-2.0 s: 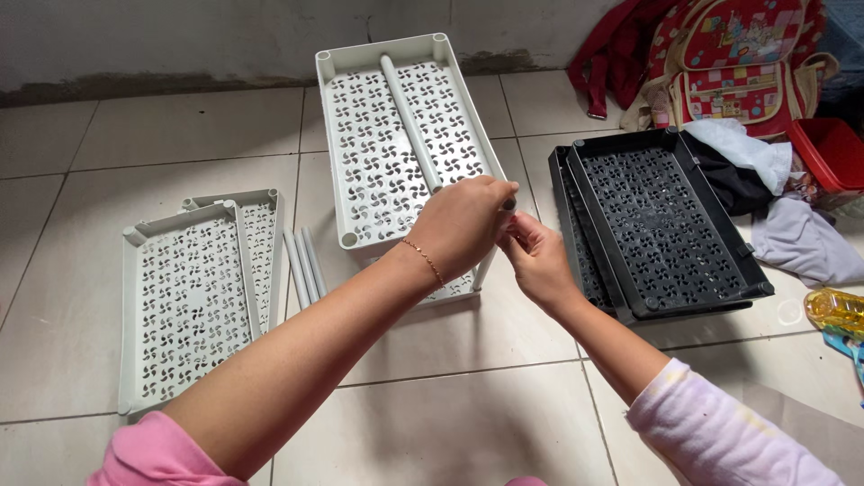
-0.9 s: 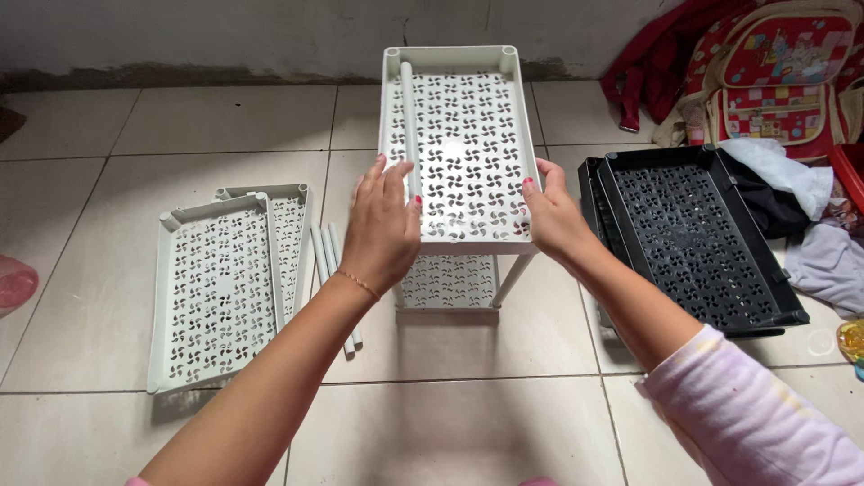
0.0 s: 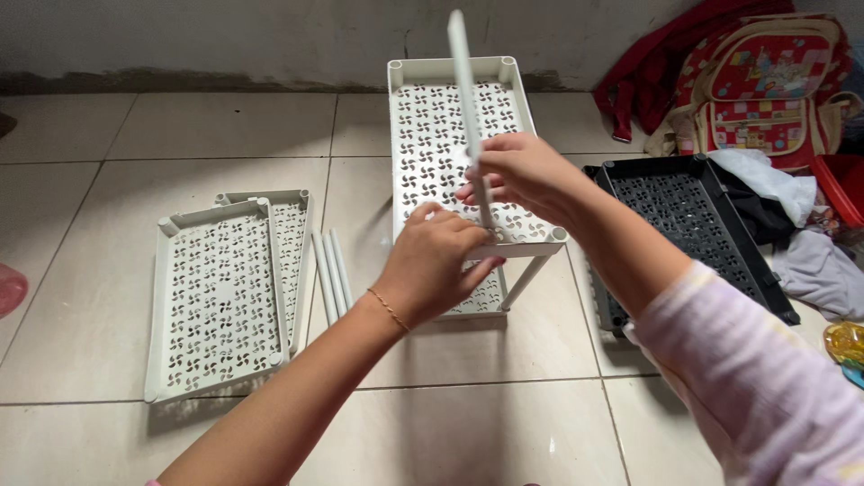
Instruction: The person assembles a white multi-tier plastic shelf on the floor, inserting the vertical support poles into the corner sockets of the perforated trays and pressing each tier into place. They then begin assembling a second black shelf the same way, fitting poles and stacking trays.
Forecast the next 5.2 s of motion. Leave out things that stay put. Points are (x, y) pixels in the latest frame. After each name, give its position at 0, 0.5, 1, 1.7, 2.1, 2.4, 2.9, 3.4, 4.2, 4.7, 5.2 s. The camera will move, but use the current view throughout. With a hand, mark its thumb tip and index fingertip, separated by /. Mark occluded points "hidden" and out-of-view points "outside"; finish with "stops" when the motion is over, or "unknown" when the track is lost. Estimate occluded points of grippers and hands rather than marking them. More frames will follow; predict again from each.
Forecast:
white tiered plastic shelf: (466, 162) (461, 161) (459, 160) (462, 159) (462, 159) (462, 159) (462, 159) (462, 159) (464, 148) (461, 158) (453, 146)
white support pole: (471, 121) (674, 113) (656, 116) (701, 44) stops
white support pole: (342, 270) (342, 270) (342, 270) (342, 270) (342, 270) (342, 270) (348, 272) (308, 234) (481, 92) (557, 89) (618, 123)
white support pole: (333, 275) (333, 275) (333, 275) (333, 275) (333, 275) (333, 275) (331, 273) (283, 236) (464, 132) (505, 121) (505, 121)
white support pole: (324, 279) (324, 279) (324, 279) (324, 279) (324, 279) (324, 279) (326, 269) (285, 233) (444, 133) (460, 158) (460, 158)
left hand: (500, 265)/(487, 249) (564, 249)/(547, 239) (565, 250)/(545, 247) (516, 227)/(515, 197) (348, 225)/(349, 214) (354, 284)/(354, 268) (356, 296)/(339, 286) (316, 258)/(323, 248) (436, 184)/(430, 191) (497, 291)/(492, 259) (534, 273)/(527, 245)
right hand: (479, 165)/(473, 167) (600, 131)/(611, 177) (563, 172)/(573, 209) (534, 221)/(570, 210) (357, 242)/(344, 218) (359, 286)/(359, 270) (356, 299)/(372, 289) (324, 263)/(326, 249) (472, 142)/(468, 131) (537, 103)/(533, 108) (575, 118)/(594, 181)

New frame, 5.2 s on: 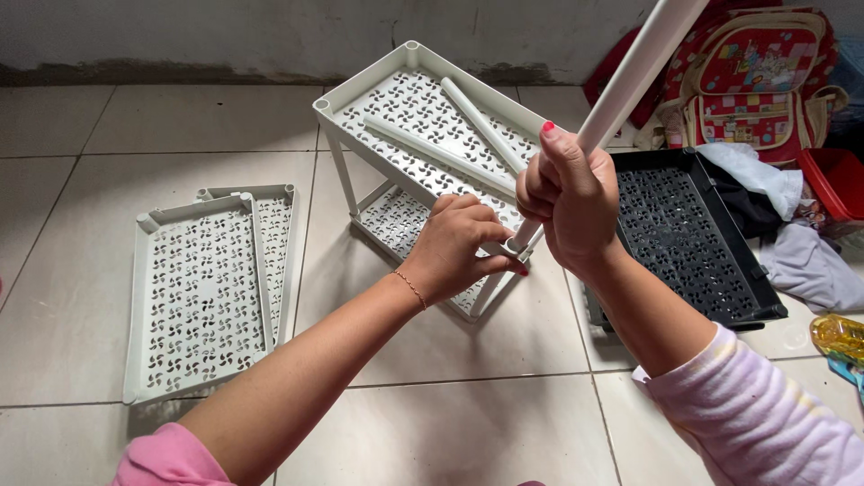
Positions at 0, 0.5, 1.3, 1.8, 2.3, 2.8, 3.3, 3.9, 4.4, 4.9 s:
white tiered plastic shelf: (439, 149) (442, 149) (447, 150) (448, 151) (438, 151) (440, 154) (455, 176) (470, 169) stops
white support pole: (594, 132) (581, 143) (590, 143) (650, 61) stops
white support pole: (483, 128) (483, 128) (483, 128) (499, 133) (642, 99) (632, 123) (583, 77) (605, 127) (555, 153) (537, 178)
left hand: (516, 271)/(510, 245) (519, 270)/(517, 247) (522, 280)/(513, 255) (490, 261)/(484, 245) (533, 225)/(522, 224) (449, 222)/(413, 212) (455, 278)/(454, 280) (496, 321)/(469, 283) (474, 300)/(461, 282) (475, 303)/(453, 284)
right hand: (554, 125)/(572, 186) (521, 164)/(534, 215) (532, 186)/(524, 213) (536, 178)/(530, 162) (609, 183)/(597, 188) (506, 179)/(508, 177) (552, 124)/(558, 133) (572, 119)/(561, 170) (500, 188)/(504, 233) (480, 220)/(481, 251)

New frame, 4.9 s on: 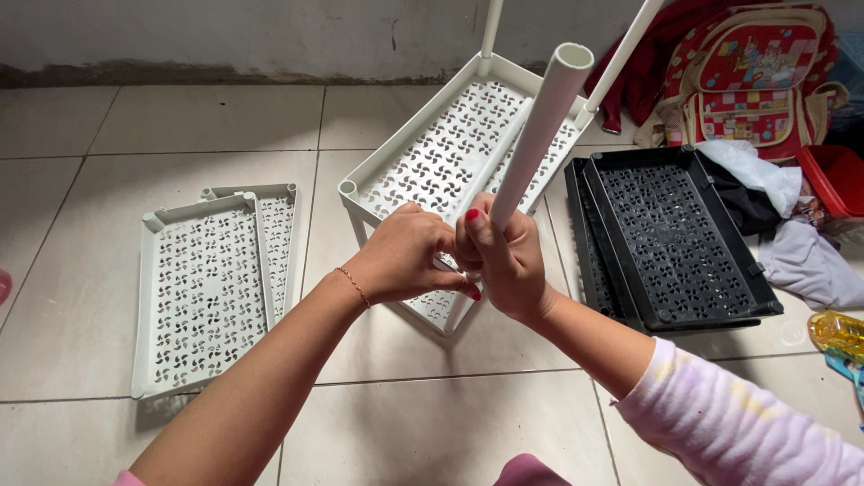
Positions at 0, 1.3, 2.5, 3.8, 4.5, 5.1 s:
white support pole: (524, 169) (501, 232) stops
white support pole: (497, 151) (482, 142) (516, 139) (499, 118) stops
white perforated tray with corner pegs: (205, 294) (205, 294) (205, 294) (205, 294) (205, 294) (175, 281)
left hand: (474, 293)/(452, 276) (457, 283)/(442, 253) (483, 286)/(481, 266) (400, 211)/(410, 195) (293, 279)/(263, 267) (274, 297)/(261, 276)
right hand: (475, 211)/(477, 242) (504, 195)/(509, 161) (483, 187)/(483, 235) (436, 242)/(463, 231) (306, 280)/(310, 276) (315, 265)/(328, 261)

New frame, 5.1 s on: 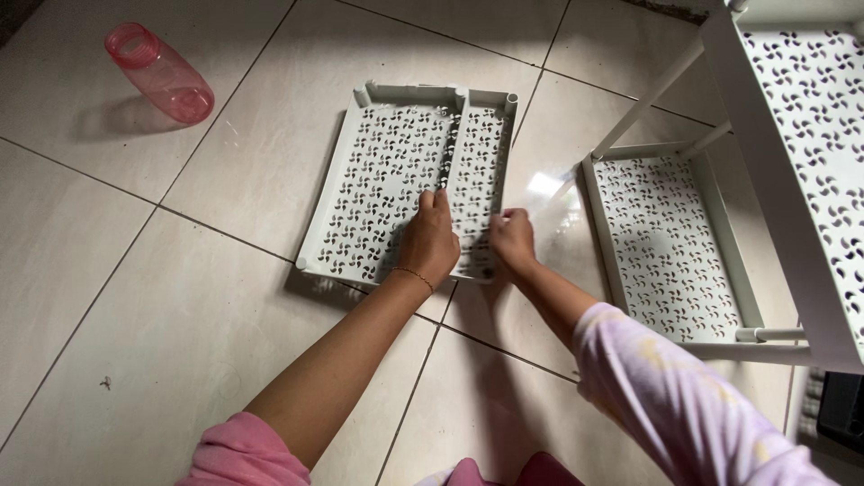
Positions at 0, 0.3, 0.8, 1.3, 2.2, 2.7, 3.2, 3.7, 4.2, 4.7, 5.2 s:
white tiered plastic shelf: (803, 182) (803, 182) (803, 182) (803, 182) (803, 182) (803, 182) (803, 182) (803, 182) (803, 182) (838, 217) (799, 190)
white perforated tray: (470, 186) (502, 183) (585, 186) (520, 167) (532, 176) (594, 143) hidden hidden hidden hidden hidden
white perforated tray with corner pegs: (385, 186) (389, 198) (501, 231) stops
bunch of four white poles: hidden (480, 190) (586, 203) (518, 240) (510, 257) stops
left hand: (447, 230)/(441, 201) (440, 230)/(437, 197) (517, 217)/(499, 204) (521, 192)/(512, 177) (454, 188)/(458, 197) (430, 161)/(453, 152) unknown
right hand: (492, 209)/(503, 208) (547, 200)/(543, 196) (631, 205)/(632, 196) (504, 212)/(541, 180) (591, 171)/(591, 169) (739, 169)/(691, 98) unknown

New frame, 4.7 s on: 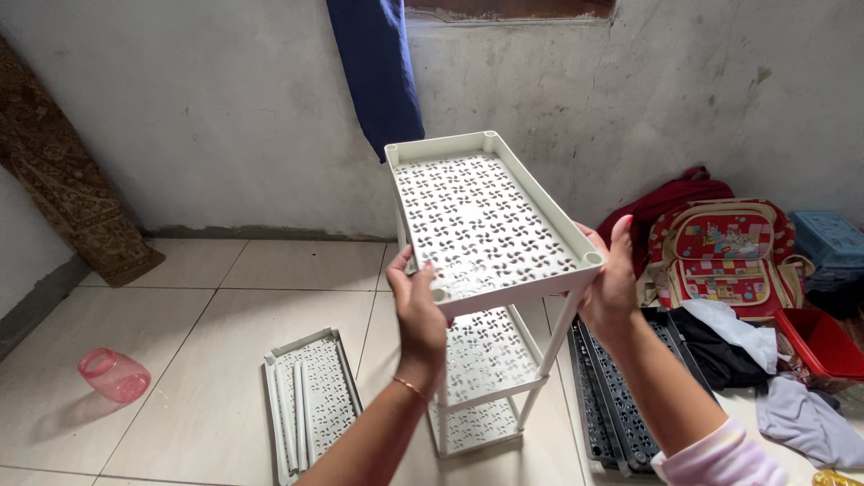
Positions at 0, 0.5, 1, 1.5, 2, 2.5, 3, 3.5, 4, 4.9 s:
white tiered plastic shelf: (479, 344) (447, 341) (452, 346) (449, 345) (454, 350) (454, 350) (474, 339) (477, 340) (472, 326) (473, 334)
white perforated tray: (479, 219) (447, 225) (450, 226) (448, 229) (443, 227) (453, 229) (479, 230) (480, 229) (479, 223) (497, 234)
left hand: (424, 267)/(421, 247) (363, 258)/(335, 237) (517, 308)/(529, 285) (524, 307)/(506, 289) (450, 290)/(441, 265) (359, 286)/(407, 282) (419, 290)/(474, 279) (403, 281)/(461, 271) (367, 259)/(347, 239) (403, 290)/(417, 285)
right hand: (634, 214)/(555, 219) (541, 302)/(523, 255) (526, 325)/(527, 313) (527, 221)/(502, 206) (471, 238)/(471, 234) (386, 303)/(376, 274) (395, 242)/(410, 231) (427, 278)/(415, 211) (537, 281)/(489, 243) (395, 275)/(378, 261)

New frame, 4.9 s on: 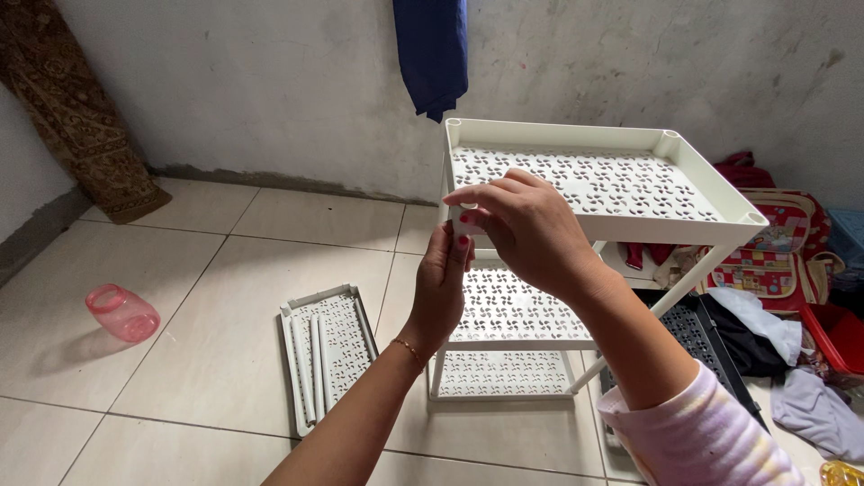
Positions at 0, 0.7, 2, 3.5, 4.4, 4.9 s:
white tiered plastic shelf: (513, 297) (514, 299) (525, 292) (518, 300) (531, 290) (531, 290)
white perforated tray: (587, 182) (583, 186) (577, 179) (549, 176) (559, 179) hidden
bunch of four white poles: (311, 369) (311, 369) (311, 369) (311, 369) (311, 369) (323, 354)
left hand: (466, 238)/(477, 235) (405, 224)/(479, 221) (483, 244)/(491, 227) (492, 209)/(483, 163) (315, 322)/(306, 311) (338, 389)/(301, 375)
right hand: (469, 218)/(451, 200) (424, 202)/(444, 151) (472, 196)/(480, 186) (624, 186)/(637, 159) (356, 324)/(355, 314) (374, 386)/(382, 369)

